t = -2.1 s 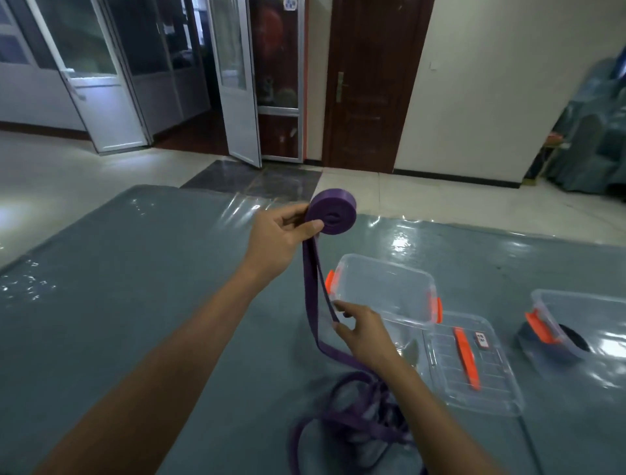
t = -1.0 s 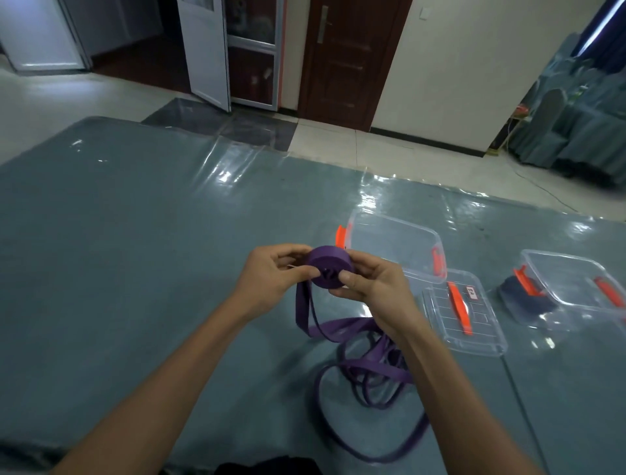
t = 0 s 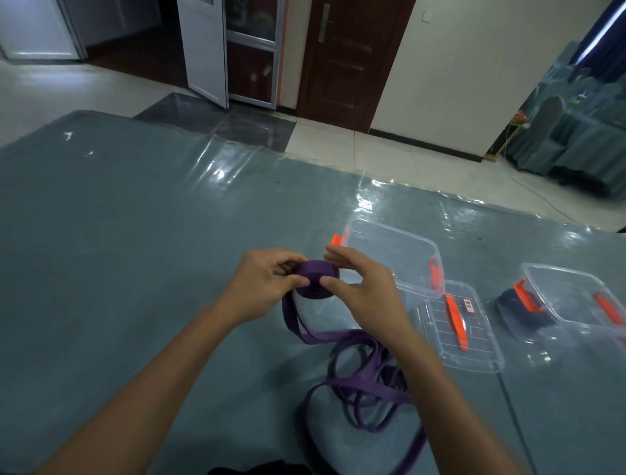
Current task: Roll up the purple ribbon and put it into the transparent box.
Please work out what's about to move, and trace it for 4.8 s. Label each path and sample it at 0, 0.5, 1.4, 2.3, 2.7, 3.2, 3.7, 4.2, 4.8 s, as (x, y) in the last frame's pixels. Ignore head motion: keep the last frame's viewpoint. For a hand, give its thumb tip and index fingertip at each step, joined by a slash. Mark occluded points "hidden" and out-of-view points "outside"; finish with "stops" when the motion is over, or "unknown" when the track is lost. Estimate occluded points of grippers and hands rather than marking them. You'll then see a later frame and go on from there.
purple ribbon: (316, 279) (333, 254) (336, 255) (335, 191) (341, 198) (332, 224) (339, 266) (351, 258) (340, 267)
left hand: (307, 281)/(309, 264) (320, 268)/(318, 242) (321, 267)/(320, 243) (323, 198)/(319, 171) (328, 204)/(324, 177) (318, 228)/(316, 208) (330, 266)/(338, 250) (335, 268)/(335, 245) (330, 270)/(334, 255)
right hand: (323, 279)/(325, 251) (347, 262)/(348, 242) (348, 267)/(348, 245) (368, 276)/(362, 281) (391, 256)/(376, 242) (334, 332)/(337, 305) (344, 268)/(342, 251) (369, 264)/(368, 245) (346, 265)/(343, 237)

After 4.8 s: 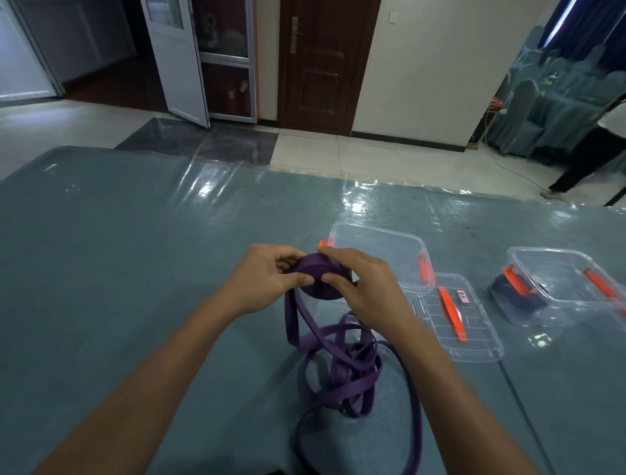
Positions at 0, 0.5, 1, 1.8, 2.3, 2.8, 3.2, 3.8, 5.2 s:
purple ribbon: (320, 276) (327, 261) (321, 278) (322, 281) (327, 268) (333, 264) (336, 263) (327, 229) (303, 238)
left hand: (311, 280)/(313, 265) (315, 273)/(311, 248) (312, 277)/(311, 259) (313, 280)/(313, 260) (307, 286)/(306, 268) (317, 274)/(318, 252) (322, 281)/(323, 255) (308, 240)/(311, 219) (288, 245)/(288, 229)
right hand: (326, 273)/(320, 246) (342, 261)/(344, 234) (339, 279)/(327, 251) (345, 280)/(333, 255) (344, 275)/(350, 249) (353, 270)/(356, 241) (355, 268)/(357, 238) (316, 346)/(316, 301) (327, 311)/(330, 291)

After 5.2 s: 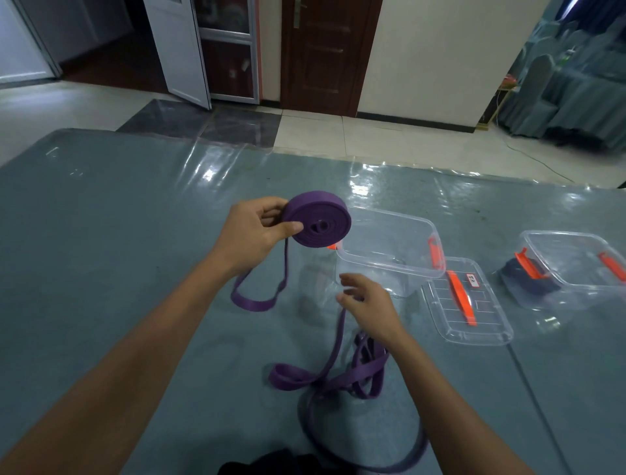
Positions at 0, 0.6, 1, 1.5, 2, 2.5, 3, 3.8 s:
purple ribbon: (316, 220) (319, 271) (330, 261) (337, 255) (334, 264) (329, 272) (340, 254) (333, 248)
left hand: (301, 228)/(300, 211) (309, 271)/(313, 259) (315, 265)/(315, 245) (320, 263)/(318, 240) (322, 264)/(320, 238) (317, 276)/(319, 252) (322, 263)/(321, 240) (318, 242)/(317, 225)
right hand: (338, 295)/(341, 274) (326, 269)/(322, 254) (343, 262)/(344, 243) (351, 253)/(354, 229) (347, 256)/(348, 240) (340, 268)/(338, 237) (360, 253)/(366, 223) (349, 257)/(361, 219)

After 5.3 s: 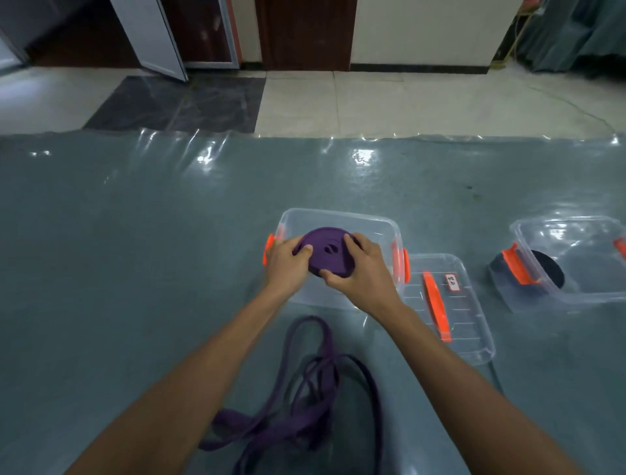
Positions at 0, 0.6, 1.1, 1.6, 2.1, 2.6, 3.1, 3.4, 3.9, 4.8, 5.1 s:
purple ribbon: (328, 252) (323, 260) (322, 273) stops
purple ribbon: (305, 406) (305, 406) (305, 406) (305, 406) (305, 406) (308, 410) (310, 397) (288, 395) (266, 424) (228, 412) (223, 375)
left hand: (308, 245)/(316, 245) (306, 258)/(309, 262) (307, 271)/(307, 275) (315, 258)/(311, 262) (304, 321)/(311, 314) (288, 407)/(280, 398) (225, 325)/(236, 305) (158, 294)/(170, 279) (161, 332)/(164, 320) (31, 439)/(25, 416) (88, 400)/(90, 377)
right hand: (323, 271)/(346, 235) (325, 275)/(335, 253) (330, 290)/(330, 258) (328, 272)/(331, 260) (338, 327)/(328, 313) (337, 397)/(331, 391) (335, 327)/(331, 315) (316, 321)/(315, 307) (288, 385)/(285, 353) (181, 351)/(184, 349) (155, 363)/(151, 349)

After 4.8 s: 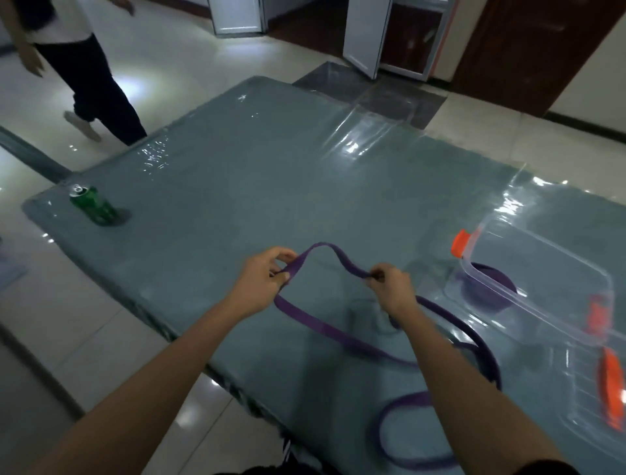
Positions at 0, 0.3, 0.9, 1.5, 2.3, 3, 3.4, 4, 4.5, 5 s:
purple ribbon: (377, 348) (386, 317) (437, 355) (419, 357) (417, 359) (442, 263) (457, 248) (460, 247) (455, 258) (480, 252)
left hand: (282, 276)/(295, 259) (304, 275)/(307, 261) (450, 241)/(467, 227) (463, 252)/(469, 264) (466, 264)/(474, 256) (437, 272)/(431, 274) (458, 265)/(468, 245) (464, 257)/(475, 241) (451, 272)/(459, 256) (469, 268)/(483, 250)
right hand: (369, 280)/(370, 280) (377, 274)/(380, 262) (485, 241)/(486, 225) (512, 247)/(516, 209) (502, 250)/(502, 250) (455, 278)/(452, 257) (472, 269)/(477, 250) (483, 270)/(487, 252) (470, 282)/(475, 261) (504, 278)/(508, 257)

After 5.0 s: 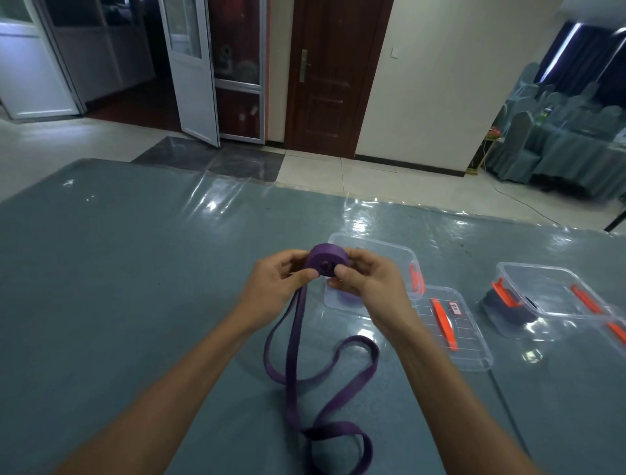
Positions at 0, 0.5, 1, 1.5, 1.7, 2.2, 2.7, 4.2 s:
purple ribbon: (326, 261) (323, 288) (334, 289) (346, 291) (347, 285) (339, 300) (342, 286) (340, 285)
left hand: (314, 272)/(317, 256) (318, 292)/(318, 281) (326, 297)/(325, 281) (342, 294)/(344, 277) (338, 291)/(335, 272) (334, 302)/(341, 288) (333, 292)/(331, 271) (330, 286)/(326, 267)
right hand: (335, 270)/(332, 255) (330, 296)/(327, 276) (339, 303)/(337, 284) (360, 296)/(355, 278) (360, 293)/(353, 276) (353, 305)/(348, 288) (355, 298)/(349, 282) (359, 286)/(357, 269)

